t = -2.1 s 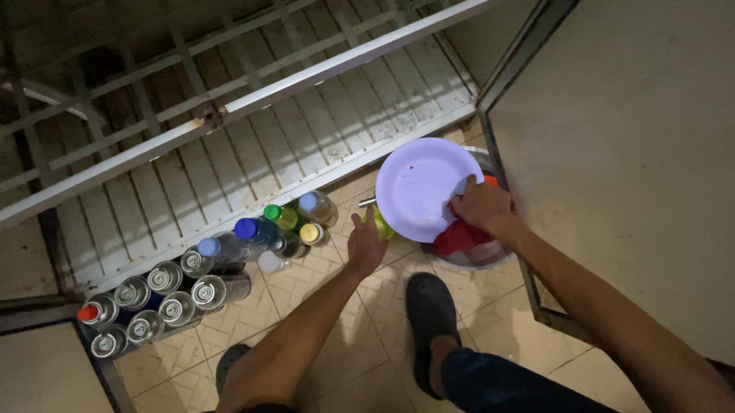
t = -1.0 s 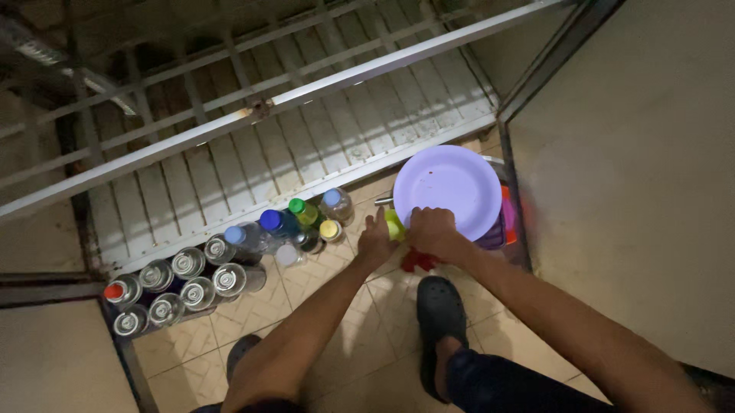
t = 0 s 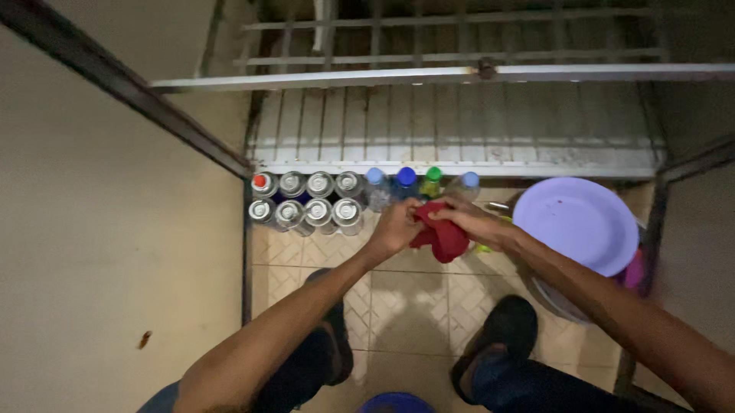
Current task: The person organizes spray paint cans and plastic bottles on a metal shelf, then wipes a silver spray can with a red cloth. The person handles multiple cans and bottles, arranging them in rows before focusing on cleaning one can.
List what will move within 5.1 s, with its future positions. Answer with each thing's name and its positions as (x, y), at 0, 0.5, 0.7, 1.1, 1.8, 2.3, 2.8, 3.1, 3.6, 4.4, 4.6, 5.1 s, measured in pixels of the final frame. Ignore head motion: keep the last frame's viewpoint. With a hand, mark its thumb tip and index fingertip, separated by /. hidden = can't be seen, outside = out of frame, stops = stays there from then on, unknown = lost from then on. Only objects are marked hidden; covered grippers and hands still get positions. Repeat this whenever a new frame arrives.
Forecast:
red cloth: (442, 235) (398, 226) (387, 222) (384, 224) (393, 203) (413, 211) (424, 231) (413, 221) (404, 222) (424, 211) stops
silver spray can with black and white label: (348, 217) (348, 217) (348, 217) (354, 217) (357, 224) (372, 230) (382, 245) (374, 240) (363, 252) (371, 241) (373, 236) (374, 235)
left hand: (427, 222)/(425, 212) (354, 220)/(345, 196) (357, 225)/(349, 200) (358, 233)/(356, 210) (364, 225)/(347, 183) (375, 212)/(322, 167) (417, 259)/(367, 188) (402, 258)/(357, 190) (386, 231)/(362, 199) (409, 240)/(375, 191) (409, 234)/(377, 188) (412, 242)/(372, 187)
right hand: (436, 215)/(435, 209) (386, 215)/(389, 208) (375, 208)/(377, 202) (373, 212)/(376, 202) (384, 190)/(388, 177) (400, 202)/(401, 173) (411, 219)/(416, 196) (404, 211)/(408, 189) (395, 213)/(399, 191) (414, 197)/(414, 188) (414, 194)/(414, 184) (416, 192)/(418, 175)

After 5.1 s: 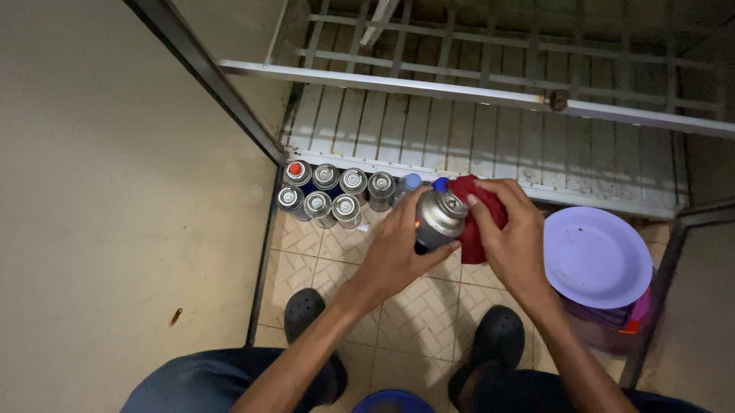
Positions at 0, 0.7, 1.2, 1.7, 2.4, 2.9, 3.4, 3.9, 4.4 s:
red cloth: (477, 218) (478, 237) (481, 232) (478, 246) (470, 256) (478, 252) (475, 248) (481, 232) (463, 250)
silver spray can with black and white label: (427, 233) (403, 231) (396, 234) (397, 238) (389, 244) (404, 247) (402, 246) (398, 233) (391, 240)
left hand: (457, 247)/(427, 187) (437, 245)/(422, 183) (432, 250)/(429, 191) (438, 257)/(428, 195) (436, 261)/(419, 198) (439, 269)/(427, 210) (438, 262)/(424, 206) (424, 251)/(419, 192) (430, 261)/(431, 203)
right hand: (471, 199)/(476, 184) (468, 222)/(461, 198) (469, 238)/(462, 209) (464, 232)/(460, 213) (456, 237)/(456, 217) (462, 240)/(460, 217) (459, 241)/(453, 218) (485, 200)/(492, 187) (453, 216)/(450, 202)

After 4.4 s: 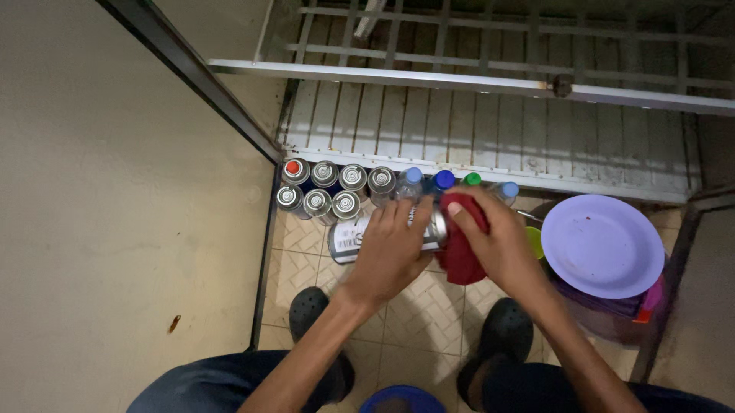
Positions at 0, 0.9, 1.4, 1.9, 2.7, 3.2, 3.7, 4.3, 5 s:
silver spray can with black and white label: (388, 235) (397, 227) (399, 222) (395, 224) (406, 229) (409, 240) (412, 237) (404, 227) (410, 225)
left hand: (429, 255)/(428, 196) (434, 242)/(412, 185) (427, 234)/(403, 187) (431, 234)/(398, 184) (435, 247)/(411, 184) (435, 249)/(409, 185) (435, 253)/(413, 189) (432, 246)/(411, 181) (434, 244)/(413, 183)
right hand: (450, 209)/(447, 194) (461, 201)/(461, 193) (445, 217)/(450, 192) (443, 221)/(446, 199) (447, 219)/(455, 201) (452, 215)/(457, 201) (459, 216)/(466, 203) (453, 216)/(465, 203) (456, 210)/(466, 197)

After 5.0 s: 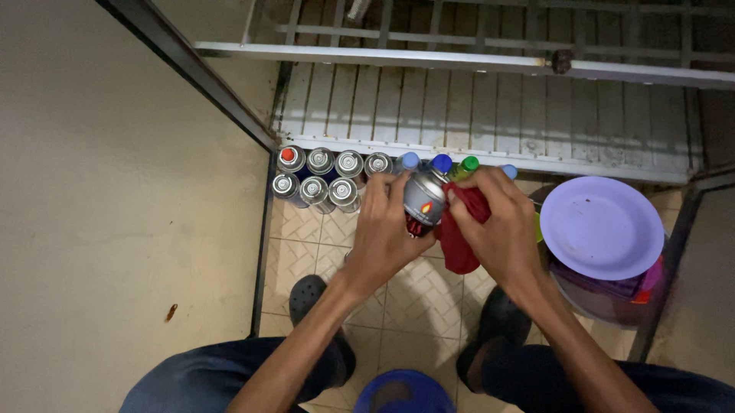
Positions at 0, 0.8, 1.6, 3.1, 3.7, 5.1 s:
red cloth: (461, 231) (464, 231) (473, 240) (457, 232) (460, 246) (464, 248)
right hand: (455, 196)/(464, 182) (457, 197)/(464, 184) (455, 220)/(450, 193) (447, 219)/(449, 189) (448, 227)/(450, 198) (451, 229)/(452, 201)

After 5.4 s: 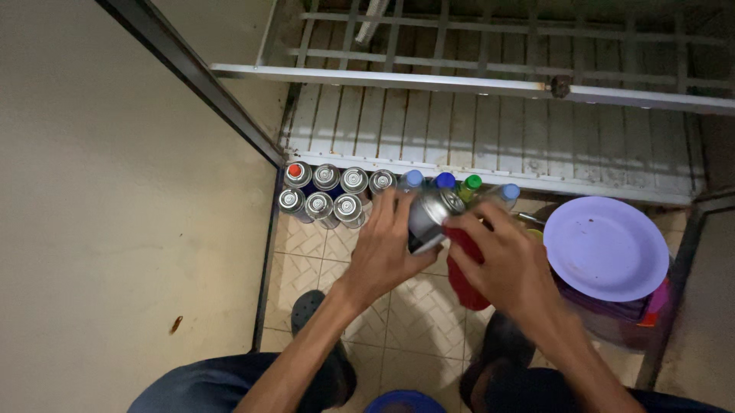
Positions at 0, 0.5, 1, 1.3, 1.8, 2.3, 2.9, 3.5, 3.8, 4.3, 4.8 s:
red cloth: (466, 267) (472, 269) (469, 269) (468, 275) (470, 275) (469, 273) (467, 270) (464, 270) (463, 264) (469, 266) (479, 237)
left hand: (435, 250)/(418, 189) (438, 250)/(417, 191) (435, 252)/(414, 187) (435, 258)/(421, 193) (437, 255)/(416, 190) (431, 255)/(418, 193) (439, 250)/(414, 191) (429, 249)/(414, 186) (434, 246)/(407, 179) (432, 251)/(416, 189) (444, 229)/(413, 170)
right hand: (454, 246)/(453, 220) (456, 250)/(456, 223) (459, 248)/(460, 223) (456, 246)/(454, 220) (460, 248)/(456, 224) (460, 248)/(455, 225) (455, 246)/(454, 225) (453, 245)/(454, 224) (453, 241)/(453, 218) (458, 239)/(457, 219) (474, 211)/(487, 187)

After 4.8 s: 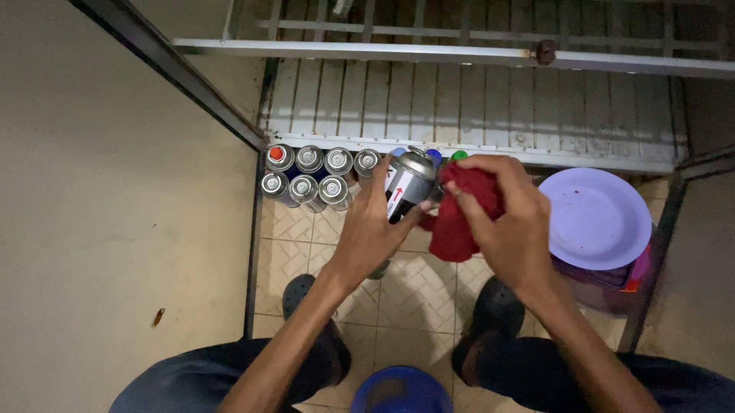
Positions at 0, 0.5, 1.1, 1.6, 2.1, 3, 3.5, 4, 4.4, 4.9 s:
red cloth: (462, 215) (469, 202) (467, 217) (472, 223) (471, 209) (467, 219) (458, 231) (455, 229) (461, 234) (451, 234)
silver spray can with black and white label: (397, 204) (406, 204) (380, 209) (398, 218) (386, 208) (383, 210) (378, 221) (383, 212) (383, 219) (383, 222)
left hand: (427, 208)/(393, 149) (422, 234)/(410, 163) (426, 239)/(413, 168) (413, 251)/(413, 184) (421, 235)/(409, 166) (416, 238)/(403, 166) (417, 232)/(407, 174) (416, 239)/(406, 164) (413, 245)/(407, 183) (420, 245)/(406, 178)
right hand: (456, 188)/(467, 163) (461, 185)/(456, 156) (459, 207)/(454, 178) (458, 224)/(446, 199) (455, 203)/(456, 172) (475, 218)/(460, 184) (465, 227)/(449, 197) (462, 224)/(456, 198) (454, 229)/(441, 199) (456, 228)/(444, 197)

